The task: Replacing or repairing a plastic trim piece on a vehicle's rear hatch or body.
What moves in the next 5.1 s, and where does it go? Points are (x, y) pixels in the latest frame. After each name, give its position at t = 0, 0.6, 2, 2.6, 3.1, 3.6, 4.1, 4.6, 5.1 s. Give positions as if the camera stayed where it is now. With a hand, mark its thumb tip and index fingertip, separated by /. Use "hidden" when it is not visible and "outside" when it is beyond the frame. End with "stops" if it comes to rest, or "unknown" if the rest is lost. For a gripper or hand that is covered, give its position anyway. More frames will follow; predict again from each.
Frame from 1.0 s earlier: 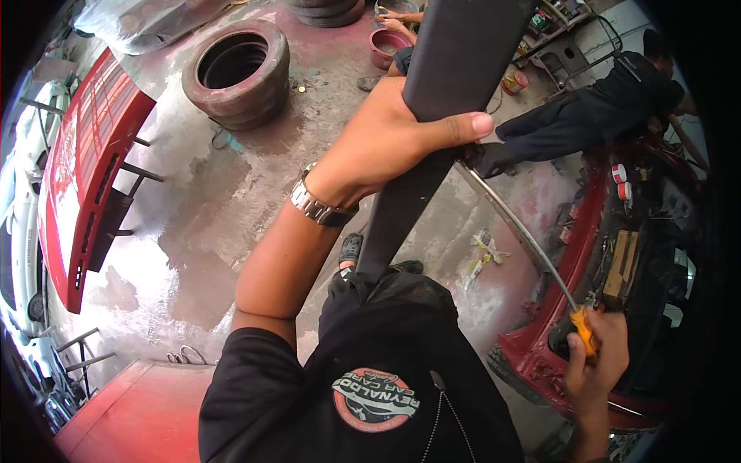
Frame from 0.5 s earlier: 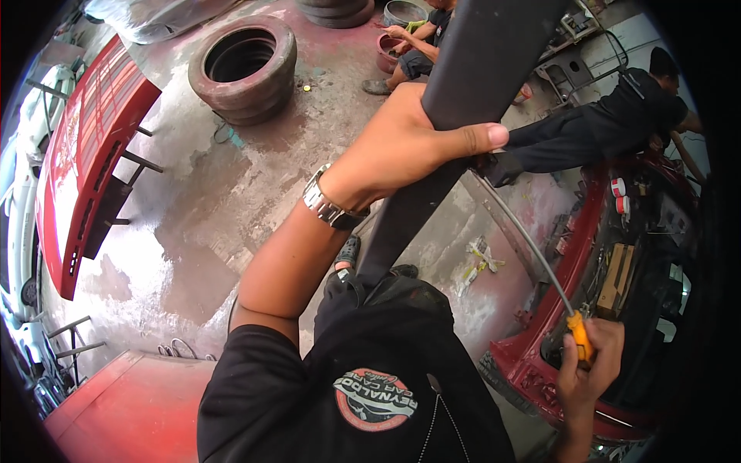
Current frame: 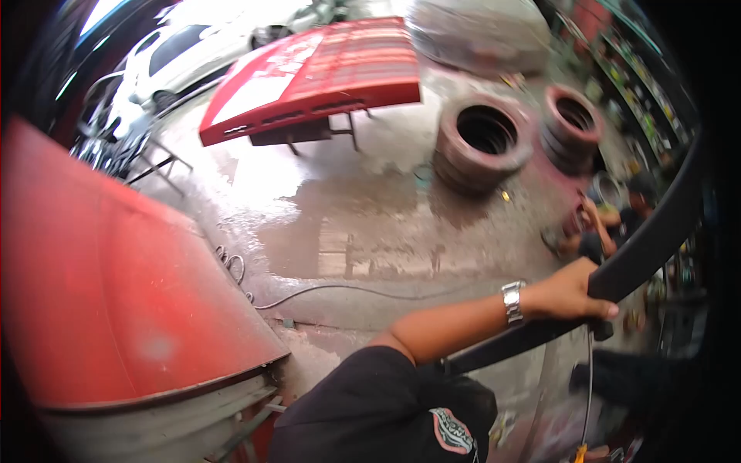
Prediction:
long black plastic trim piece: (611, 284) (487, 180) (622, 141) (636, 165) (647, 210) (650, 252) (655, 296) (648, 351) hidden
long orange-handled screwdriver: (589, 405) (572, 315) (655, 262) (646, 291) (625, 328) (626, 356) (616, 409) (585, 457) hidden
left hand: (611, 312)/(606, 299) (516, 226)/(503, 224) (637, 159)/(627, 161) (648, 184)/(642, 185) (653, 231)/(649, 232) (650, 273)/(645, 274) (655, 320)/(651, 315) (645, 378)/(639, 370) unknown
right hand: (566, 461)/(582, 453) (600, 370)/(613, 353) (670, 305)/(681, 289) (655, 338)/(662, 330) (628, 376)/(622, 381) (612, 415)/(630, 395) outside/(615, 439) outside unknown

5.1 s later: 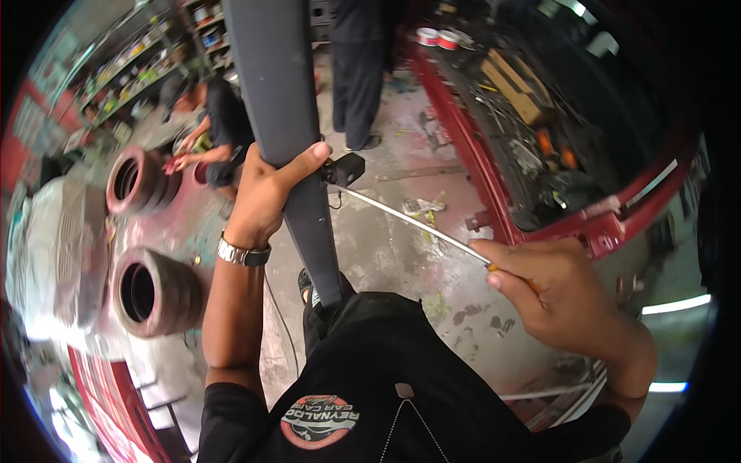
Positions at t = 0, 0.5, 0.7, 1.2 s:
long black plastic trim piece: (288, 139) (405, 94) (406, 84) (387, 38)
long orange-handled screwdriver: (440, 235) (494, 207) (482, 176) (515, 155)
left hand: (329, 143)/(323, 146) (430, 111)/(419, 111) (421, 100)/(418, 98) (401, 53)/(402, 52)
right hand: (500, 278)/(484, 246) (535, 244)/(518, 231) (522, 207)/(508, 197) (516, 182)/(516, 180)

